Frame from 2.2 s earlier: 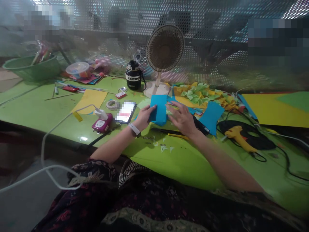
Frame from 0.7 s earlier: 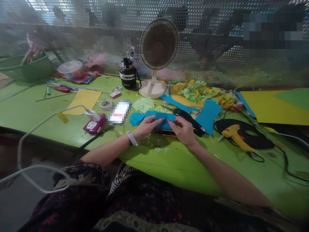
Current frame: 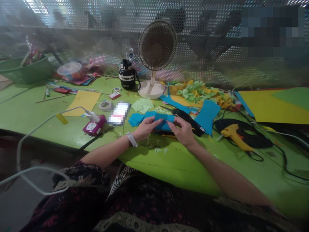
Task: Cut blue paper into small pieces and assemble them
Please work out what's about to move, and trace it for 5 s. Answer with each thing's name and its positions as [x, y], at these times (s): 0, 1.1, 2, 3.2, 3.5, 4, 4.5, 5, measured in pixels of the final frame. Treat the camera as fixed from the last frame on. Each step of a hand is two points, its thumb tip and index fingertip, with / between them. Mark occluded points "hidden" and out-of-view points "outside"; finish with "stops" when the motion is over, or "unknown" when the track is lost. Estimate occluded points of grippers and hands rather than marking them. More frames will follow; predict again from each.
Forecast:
small blue paper sheet: [164, 121] [166, 124] [162, 119] [164, 116] [166, 113] [159, 121] [155, 115] [154, 114]
yellow and black utility knife: [166, 134] [166, 134] [166, 134] [166, 134] [166, 134] [166, 134] [165, 133] [182, 124]
left hand: [163, 120]/[162, 122] [167, 131]/[165, 129] [165, 128]/[162, 126] [159, 124]/[157, 116] [158, 123]/[157, 117] [160, 117]/[158, 118] [156, 111]/[154, 112] [156, 113]/[155, 113]
right hand: [167, 122]/[170, 126] [171, 118]/[173, 122] [164, 123]/[172, 129] [169, 126]/[171, 127] [173, 124]/[174, 126] [166, 131]/[166, 131] [168, 137]/[165, 133] [182, 131]/[180, 125]

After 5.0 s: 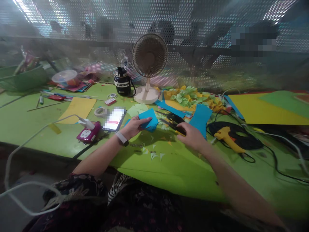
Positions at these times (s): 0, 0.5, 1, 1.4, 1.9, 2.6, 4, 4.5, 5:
yellow and black utility knife: [177, 128] [178, 126] [178, 126] [176, 127] [174, 129] [173, 131] [161, 144] [163, 147] [163, 147]
left hand: [151, 118]/[150, 118] [152, 120]/[151, 119] [152, 121]/[151, 119] [152, 121]/[152, 120] [155, 123]/[154, 121] [155, 122]/[153, 121] [151, 120]/[146, 116] [149, 121]/[145, 110] [150, 122]/[150, 114]
right hand: [177, 135]/[175, 129] [183, 131]/[178, 124] [183, 131]/[178, 124] [182, 131]/[176, 125] [179, 132]/[172, 126] [177, 133]/[170, 127] [167, 146]/[159, 143] [199, 118]/[195, 116] [199, 135]/[195, 132]

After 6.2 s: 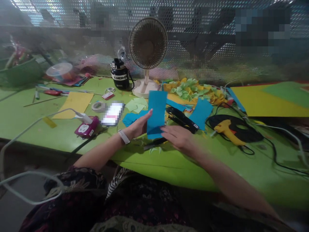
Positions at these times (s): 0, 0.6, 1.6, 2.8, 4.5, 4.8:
long blue paper sheet: [156, 114] [164, 119] [167, 118] [165, 118] [164, 117] [163, 118]
left hand: [153, 112]/[157, 116] [160, 120]/[165, 123] [163, 129]/[162, 124] [164, 130]/[161, 126] [163, 134]/[160, 126] [162, 135]/[159, 126]
right hand: [167, 135]/[160, 135] [168, 127]/[170, 129] [170, 123]/[175, 127] [169, 123]/[173, 128] [163, 131]/[165, 133] [163, 134]/[167, 137]

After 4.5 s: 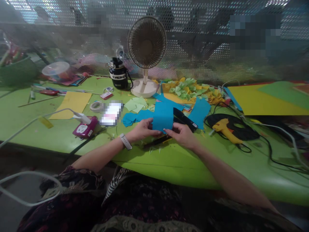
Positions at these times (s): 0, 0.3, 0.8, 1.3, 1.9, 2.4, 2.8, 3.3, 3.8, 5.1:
yellow and black utility knife: [159, 140] [159, 140] [159, 140] [159, 140] [159, 140] [159, 140] [161, 140] [179, 114] [176, 116] [168, 123]
long blue paper sheet: [163, 117] [162, 118] [161, 117] [161, 118] [166, 118] [158, 121] [154, 112] [144, 103] [145, 104] [146, 107]
left hand: [163, 134]/[159, 126] [162, 134]/[158, 126] [162, 132]/[156, 125] [162, 132]/[157, 121] [157, 126]/[155, 113] [157, 120]/[156, 117] [152, 114]/[153, 112] [143, 104]/[144, 104] [145, 106]/[145, 106] [147, 107]/[146, 110]
right hand: [163, 131]/[165, 133] [163, 133]/[166, 136] [165, 133]/[169, 135] [164, 131]/[168, 134] [169, 125]/[174, 129] [162, 133]/[167, 137] [163, 142]/[163, 137] [181, 120]/[181, 116] [180, 121]/[179, 116] [172, 126]/[169, 120]

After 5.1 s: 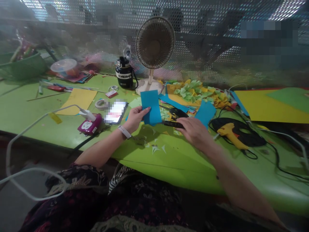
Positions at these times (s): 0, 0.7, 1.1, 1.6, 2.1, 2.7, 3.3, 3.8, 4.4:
yellow and black utility knife: [174, 124] [170, 127] [168, 128] [161, 136] [161, 139] stops
long blue paper sheet: [151, 107] [153, 108] [154, 110] [151, 108] [163, 120] [141, 96] [157, 117] [164, 119] [163, 120]
left hand: [152, 108]/[151, 110] [154, 109]/[154, 110] [154, 110]/[154, 112] [153, 108]/[152, 110] [165, 122]/[159, 123] [138, 93]/[137, 98] [157, 112]/[155, 113] [159, 114]/[161, 118] [163, 121]/[161, 121]
right hand: [176, 128]/[173, 121] [170, 130]/[168, 124] [170, 132]/[167, 125] [165, 138]/[162, 135] [167, 128]/[170, 132] [154, 113]/[160, 117] [166, 127]/[158, 126] [166, 121]/[170, 124] [165, 122]/[171, 126]

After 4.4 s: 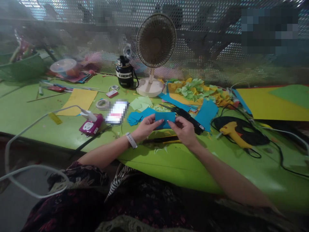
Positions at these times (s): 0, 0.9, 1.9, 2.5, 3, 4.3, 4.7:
long blue paper sheet: [165, 120] [166, 123] [166, 123] [163, 117] [167, 114] [157, 113] [153, 111]
left hand: [165, 121]/[163, 120] [165, 122]/[164, 122] [168, 129]/[164, 124] [165, 126]/[161, 118] [162, 123]/[158, 113] [158, 114]/[156, 112] [152, 105]/[151, 108]
right hand: [167, 122]/[174, 126] [172, 117]/[176, 123] [173, 117]/[177, 122] [166, 123]/[171, 129] [170, 119]/[174, 126] [167, 131]/[165, 128] [164, 140]/[167, 136]

